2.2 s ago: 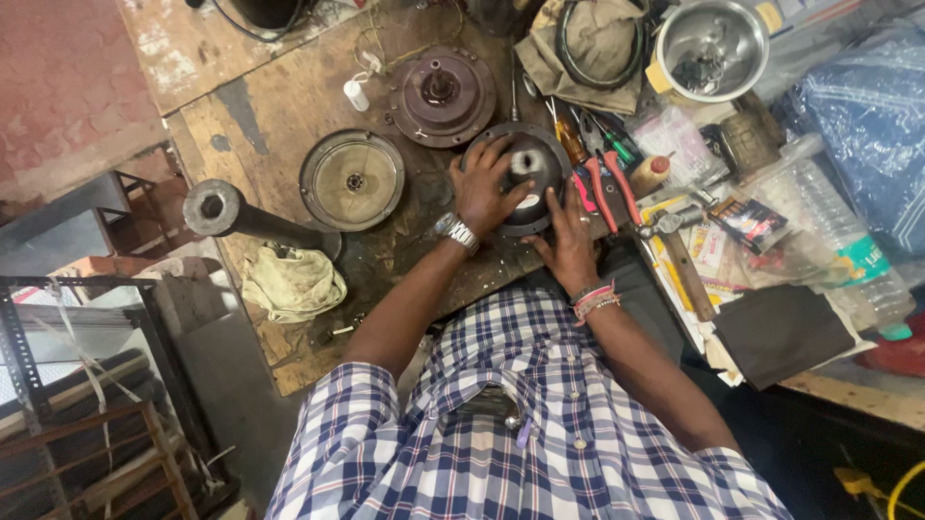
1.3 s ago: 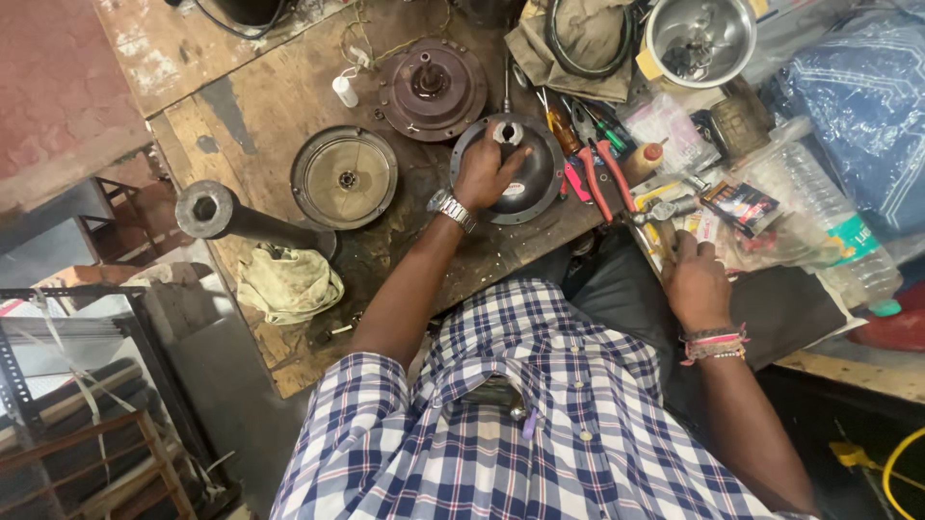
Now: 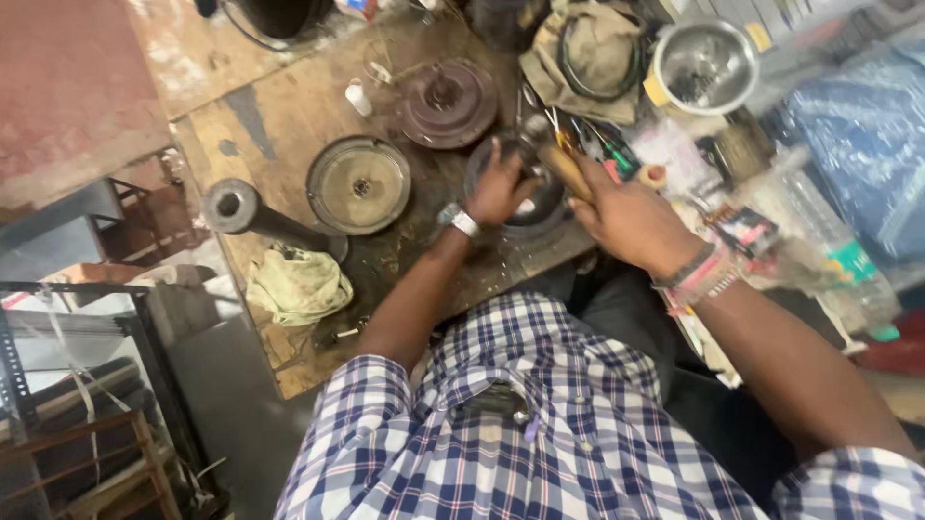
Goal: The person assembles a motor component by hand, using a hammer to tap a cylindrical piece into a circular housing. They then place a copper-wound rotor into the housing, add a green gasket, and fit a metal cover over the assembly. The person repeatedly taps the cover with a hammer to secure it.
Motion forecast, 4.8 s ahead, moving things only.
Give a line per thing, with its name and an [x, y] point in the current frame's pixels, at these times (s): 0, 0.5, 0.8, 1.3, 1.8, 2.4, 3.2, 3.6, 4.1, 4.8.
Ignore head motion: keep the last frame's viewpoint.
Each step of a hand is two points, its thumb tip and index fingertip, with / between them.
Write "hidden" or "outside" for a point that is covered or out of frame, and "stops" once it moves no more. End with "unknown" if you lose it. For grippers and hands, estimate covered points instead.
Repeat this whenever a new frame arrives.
ball-peen hammer with wooden handle: [567, 168] [561, 163] [561, 160] [568, 161] [569, 166] [837, 59] [595, 146] [570, 165] [577, 165] [564, 150]
maroon fan motor: [447, 101] [447, 101] [454, 105] [448, 81] [442, 75] stops
left hand: [540, 186]/[534, 146] [539, 181]/[526, 145] [484, 162]/[487, 122] [462, 128]/[485, 105] [547, 175]/[531, 132] [536, 178]/[526, 147] [536, 184]/[532, 139] [532, 178]/[529, 150] [536, 176]/[533, 149] [543, 169]/[542, 136]
right hand: [574, 211]/[581, 166] [572, 201]/[582, 154] [571, 204]/[581, 159] [573, 202]/[582, 156] [576, 208]/[587, 165] [702, 128]/[737, 59] [604, 189]/[617, 150] [575, 203]/[585, 153] [599, 220]/[593, 203] [577, 192]/[587, 150]

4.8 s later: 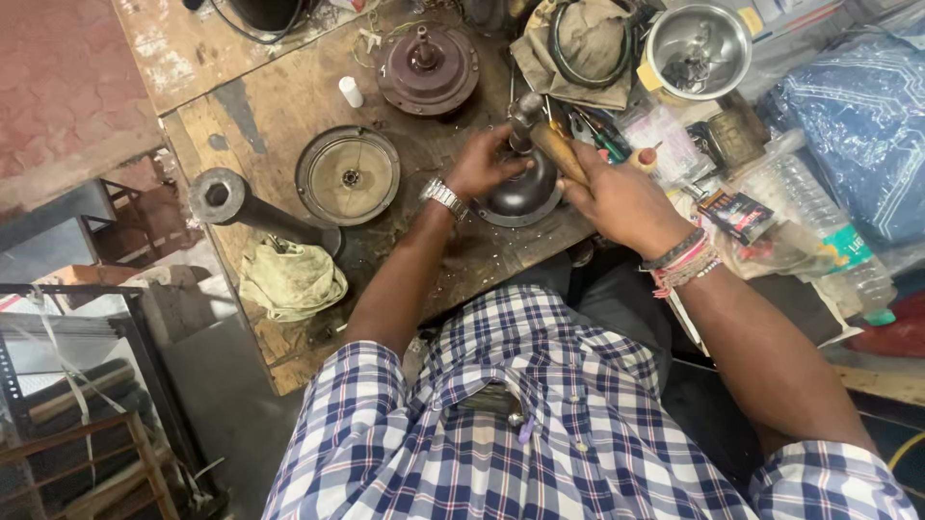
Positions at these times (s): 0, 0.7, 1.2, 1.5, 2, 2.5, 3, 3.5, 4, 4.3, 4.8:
ball-peen hammer with wooden handle: [554, 146] [608, 111] [584, 158] [640, 218] [722, 282] [717, 282] [714, 260] [709, 260] [709, 258] [667, 219] [605, 116]
short steel tube: [517, 146] [525, 144] [525, 144] [516, 131] [457, 224] [474, 140] [511, 126] [489, 126] [506, 148] [534, 159] [527, 154]
left hand: [534, 165]/[533, 132] [532, 167]/[534, 140] [530, 168]/[529, 138] [533, 149]/[527, 120] [468, 233]/[449, 226] [500, 156]/[482, 132] [529, 141]/[519, 126] [514, 138]/[497, 113] [523, 163]/[512, 138] [537, 177]/[530, 149] [535, 175]/[530, 145]
right hand: [568, 188]/[578, 146] [591, 173]/[602, 165] [588, 196]/[588, 175] [641, 248]/[649, 225] [733, 308]/[749, 289] [730, 309]/[750, 293] [722, 291]/[730, 262] [719, 291]/[728, 264] [715, 286]/[723, 260] [661, 254]/[686, 211] [606, 202]/[618, 139]

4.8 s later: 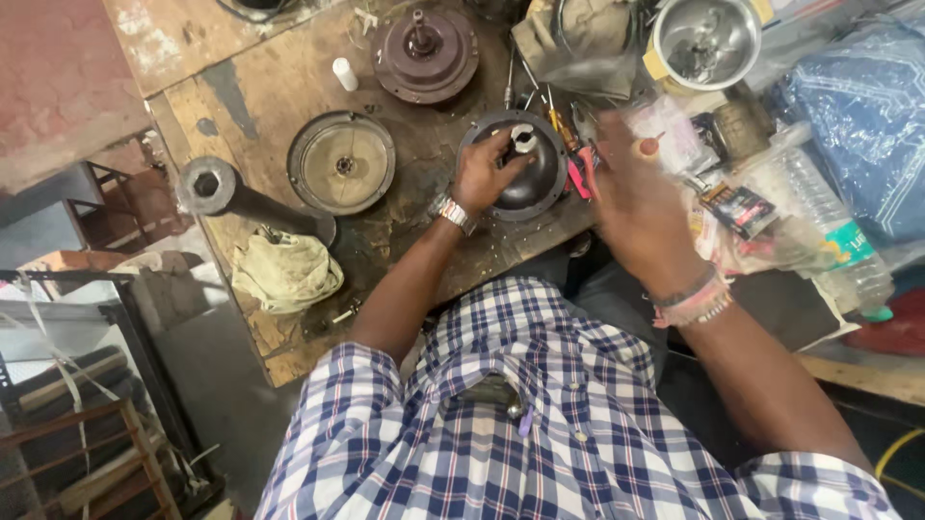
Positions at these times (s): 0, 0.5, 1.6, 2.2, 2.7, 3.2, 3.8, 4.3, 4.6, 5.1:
ball-peen hammer with wooden handle: [600, 101] [605, 177] [730, 264] stops
short steel tube: [522, 142] [523, 143] hidden [439, 252] [483, 230] [585, 116] [583, 137] stops
black motor housing with copper windings: [513, 165] [513, 165] [514, 168] [485, 147] [412, 157] [445, 184] [426, 195] [476, 196] [483, 198] [482, 204]
left hand: [531, 164]/[525, 133] [527, 164]/[520, 138] [517, 191]/[467, 135] [467, 100]/[476, 106] [379, 141]/[422, 135] [438, 167]/[491, 175] [414, 188]/[464, 195] [439, 176]/[483, 178] [456, 173]/[492, 179] [455, 179]/[494, 188]
right hand: [601, 191]/[613, 126] [613, 217]/[622, 168] [681, 269]/[675, 248] [473, 271]/[443, 251] [500, 250]/[500, 237] [582, 148]/[595, 131] [536, 199]/[531, 183] [487, 258]/[503, 153] [485, 235]/[518, 149] [499, 256]/[489, 187]

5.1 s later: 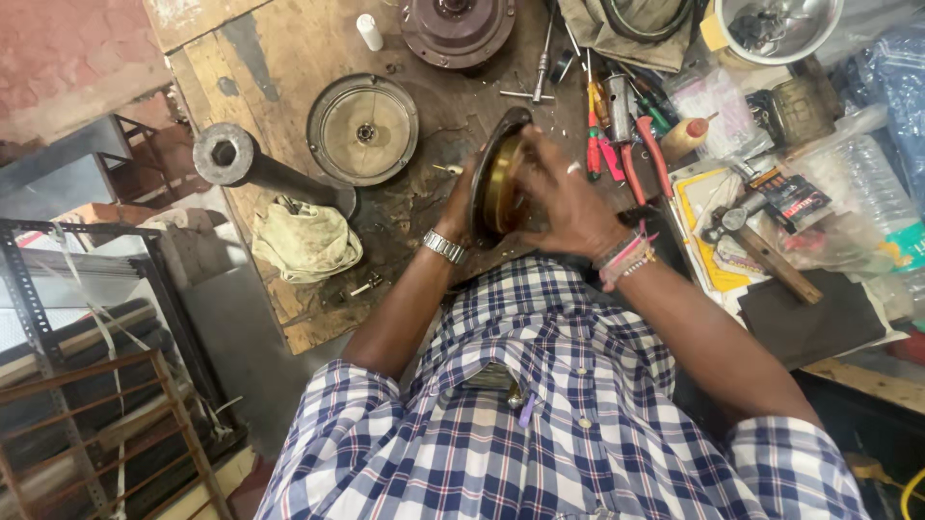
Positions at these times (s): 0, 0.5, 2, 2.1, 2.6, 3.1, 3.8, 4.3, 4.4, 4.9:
black motor housing with copper windings: [502, 178] [494, 158] stops
left hand: [475, 149]/[516, 160] [474, 139]/[504, 138] [458, 137]/[496, 142] [460, 138]/[498, 143] [469, 139]/[502, 145] [470, 137]/[500, 145] [469, 138]/[506, 147] [469, 140]/[507, 148] [464, 141]/[505, 143] [458, 147]/[504, 149]
right hand: [517, 235]/[510, 161] [540, 238]/[572, 268] [536, 256]/[546, 263] [536, 257]/[543, 259] [535, 256]/[541, 260] [538, 258]/[544, 258] [509, 230]/[526, 177] [532, 216]/[551, 167] [533, 216]/[549, 172] [522, 228]/[527, 195]

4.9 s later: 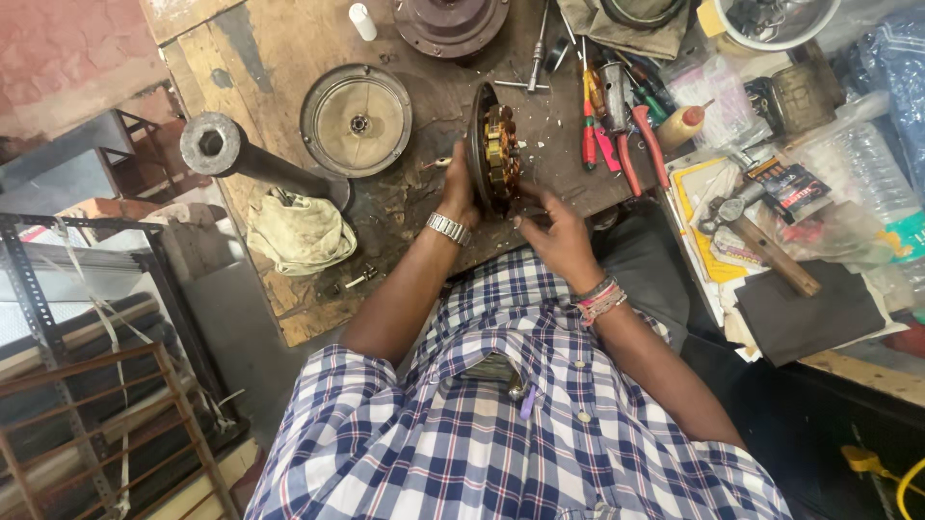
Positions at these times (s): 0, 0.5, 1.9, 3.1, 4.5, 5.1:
black motor housing with copper windings: [493, 150] [494, 151] [499, 154] [494, 156] [474, 152] [495, 145]
round metal motor cover: [357, 121] [357, 121] [357, 121] [357, 121] [509, 154] [526, 153]
left hand: [456, 139]/[503, 141] [456, 142]/[502, 143] [462, 139]/[507, 142] [459, 144]/[504, 153] [441, 123]/[468, 115] [458, 118]/[475, 111]
right hand: [520, 220]/[526, 187] [524, 219]/[528, 184] [531, 219]/[537, 187] [545, 209]/[545, 187] [547, 178]/[560, 144] [550, 167]/[577, 148]

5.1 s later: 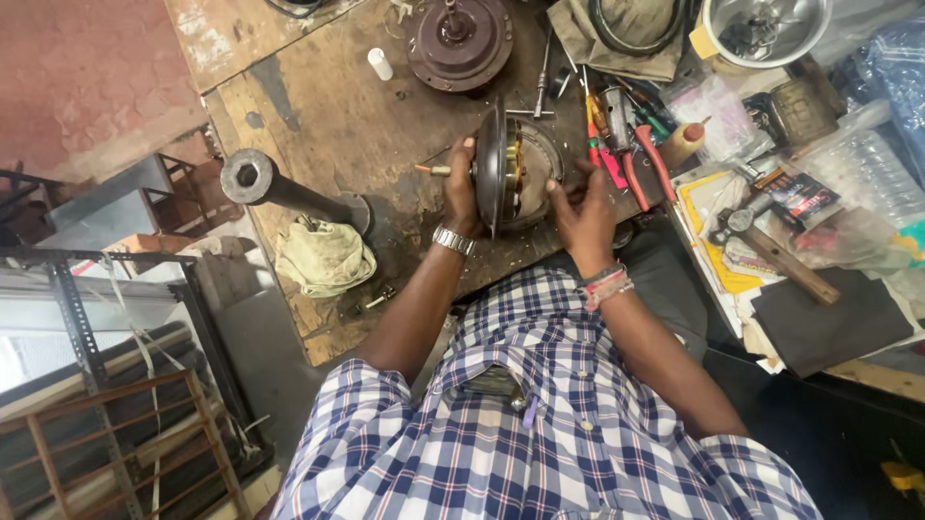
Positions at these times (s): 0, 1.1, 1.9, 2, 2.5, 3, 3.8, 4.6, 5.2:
black motor housing with copper windings: [499, 168] [515, 169] [471, 169] [447, 166] [425, 171] [432, 173] [447, 140] [433, 149] [442, 139]
round metal motor cover: [529, 173] [507, 170] [512, 175] [507, 174] [543, 106] [549, 121] [552, 173] stops
small oil bottle with red nozzle: [681, 144] [681, 144] [681, 144] [681, 144] [681, 144] [681, 144] [681, 144] [658, 154] [595, 187]
left hand: [462, 144]/[479, 136] [485, 148]/[519, 150] [436, 152]/[468, 149] [410, 158]/[451, 146] [392, 159]/[422, 152] [401, 160]/[438, 149] [434, 131]/[450, 144] [364, 137]/[379, 142] [388, 130]/[412, 128]
right hand: [551, 186]/[578, 168] [530, 220]/[534, 191] [565, 197]/[573, 191] [552, 198]/[557, 197] [580, 157]/[586, 120] [577, 159]/[591, 114] [639, 189]/[665, 171] [645, 169]/[674, 139] [585, 201]/[612, 167]

